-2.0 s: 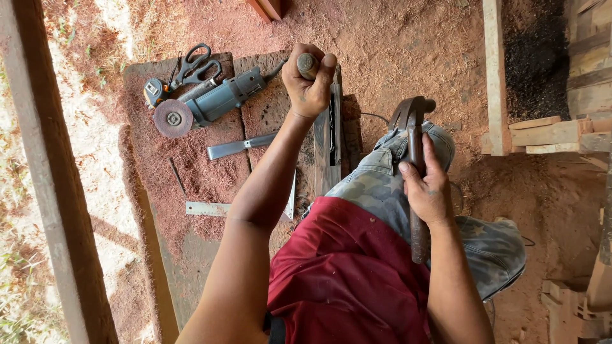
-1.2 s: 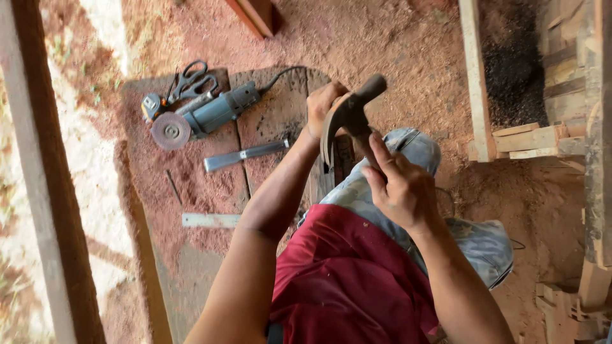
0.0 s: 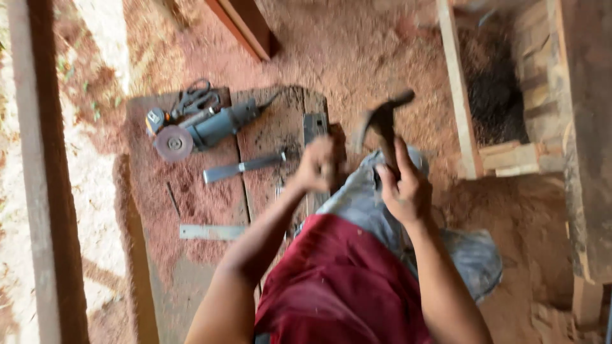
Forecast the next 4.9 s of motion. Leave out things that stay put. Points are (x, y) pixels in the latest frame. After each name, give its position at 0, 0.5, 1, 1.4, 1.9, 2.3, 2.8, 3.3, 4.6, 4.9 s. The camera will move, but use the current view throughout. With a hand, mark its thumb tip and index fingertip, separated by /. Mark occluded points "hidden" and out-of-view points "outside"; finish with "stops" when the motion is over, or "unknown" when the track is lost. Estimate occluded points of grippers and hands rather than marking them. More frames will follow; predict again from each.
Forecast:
claw hammer: (388, 148) (401, 152) (396, 153) (395, 153) (397, 153) (399, 154) (353, 161) (359, 148) (408, 151) (404, 149)
wooden-handled chisel: (328, 168) (329, 33) (302, 105) (332, 93) (324, 91) (331, 112) hidden hidden (323, 42) (319, 39)
left hand: (344, 154)/(333, 157) (345, 25)/(335, 33) (313, 106)/(318, 82) (354, 91)/(345, 95) (347, 87)/(333, 96) (349, 107)/(338, 111) (349, 136)/(339, 117) (347, 112)/(340, 107) (342, 34)/(332, 40) (323, 37)/(321, 44)
right hand: (380, 162)/(396, 132) (385, 169)/(404, 144) (384, 170)/(403, 142) (382, 168)/(402, 141) (384, 169)/(404, 143) (387, 171)/(407, 144) (357, 180)/(363, 150) (368, 168)/(370, 150) (395, 166)/(415, 142) (394, 165)/(414, 143)

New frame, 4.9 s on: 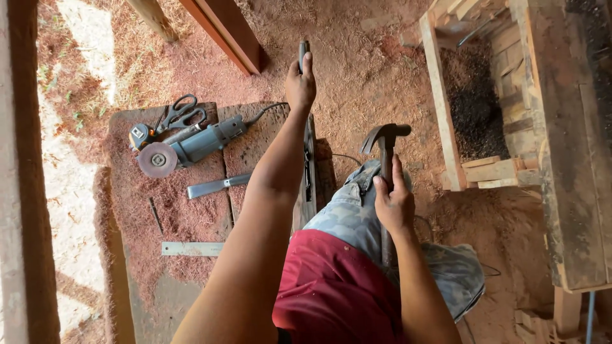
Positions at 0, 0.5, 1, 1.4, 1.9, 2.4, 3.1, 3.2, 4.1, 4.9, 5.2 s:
claw hammer: (386, 164) (386, 164) (388, 170) (395, 175) (356, 123) (391, 173) (373, 164) (373, 152) (314, 80) (335, 102) (385, 160)
wooden-handled chisel: (304, 59) (294, 103) (297, 101) (309, 116) (317, 120) (315, 112) (305, 69) (308, 68) (313, 96) (321, 136) (310, 203)
left hand: (308, 58)/(306, 64) (292, 119)/(296, 103) (318, 92)/(309, 97) (329, 108)/(320, 107) (332, 114)/(324, 120) (330, 100)/(321, 112) (315, 67)/(309, 72) (315, 72)/(310, 75) (327, 98)/(321, 101) (327, 134)/(324, 136) (315, 204)/(328, 190)
right hand: (378, 180)/(396, 158) (376, 183)/(395, 161) (377, 186)/(396, 163) (379, 189)/(405, 163) (372, 154)/(365, 131) (378, 184)/(391, 155) (364, 173)/(370, 148) (366, 159)/(370, 138) (334, 82)/(326, 65) (347, 113)/(336, 91) (372, 170)/(378, 141)

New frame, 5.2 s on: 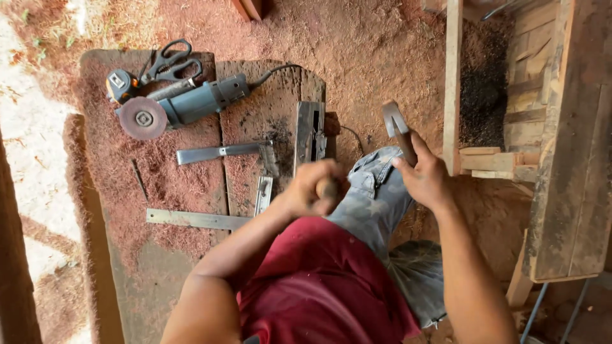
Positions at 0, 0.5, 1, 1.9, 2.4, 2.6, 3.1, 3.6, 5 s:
claw hammer: (406, 145) (418, 156) (409, 150) (437, 216) (386, 251) (368, 213) (369, 233) (432, 204) (420, 161)
wooden-handled chisel: (326, 188) (328, 109) (315, 144) (303, 184) (326, 201) (320, 196) (307, 196) (305, 184) (299, 141)
left hand: (334, 191)/(346, 174) (355, 104)/(347, 96) (344, 144)/(337, 136) (328, 186)/(319, 186) (346, 197)/(334, 197) (344, 200)/(331, 198) (333, 206)/(323, 189) (331, 181)/(315, 187) (325, 131)/(316, 140)
right hand: (391, 154)/(402, 123) (399, 166)/(420, 140) (395, 164)/(413, 138) (410, 217)/(425, 214) (398, 261)/(400, 261) (379, 241)/(384, 215) (364, 247)/(369, 228) (418, 208)/(441, 185) (412, 165)/(433, 140)

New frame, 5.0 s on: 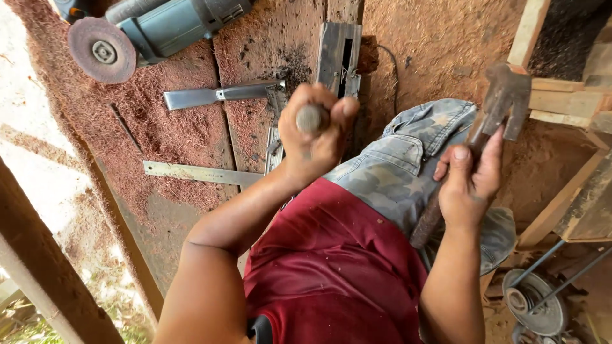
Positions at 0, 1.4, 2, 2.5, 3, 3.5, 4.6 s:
claw hammer: (475, 143) (391, 221) (384, 235) (464, 127) (456, 132) (474, 135) (465, 145)
wooden-handled chisel: (313, 118) hidden hidden (373, 69) (352, 188) (333, 52) outside
left hand: (353, 106)/(339, 116) (380, 187)/(352, 179) (370, 201)/(352, 187) (396, 64)/(384, 84) (358, 192)/(361, 181) (369, 17)/(342, 2) outside
right hand: (462, 147)/(501, 116) (404, 250)/(412, 218) (387, 262)/(397, 232) (454, 137)/(477, 108) (439, 147)/(472, 115) (455, 148)/(492, 121) (441, 154)/(487, 129)

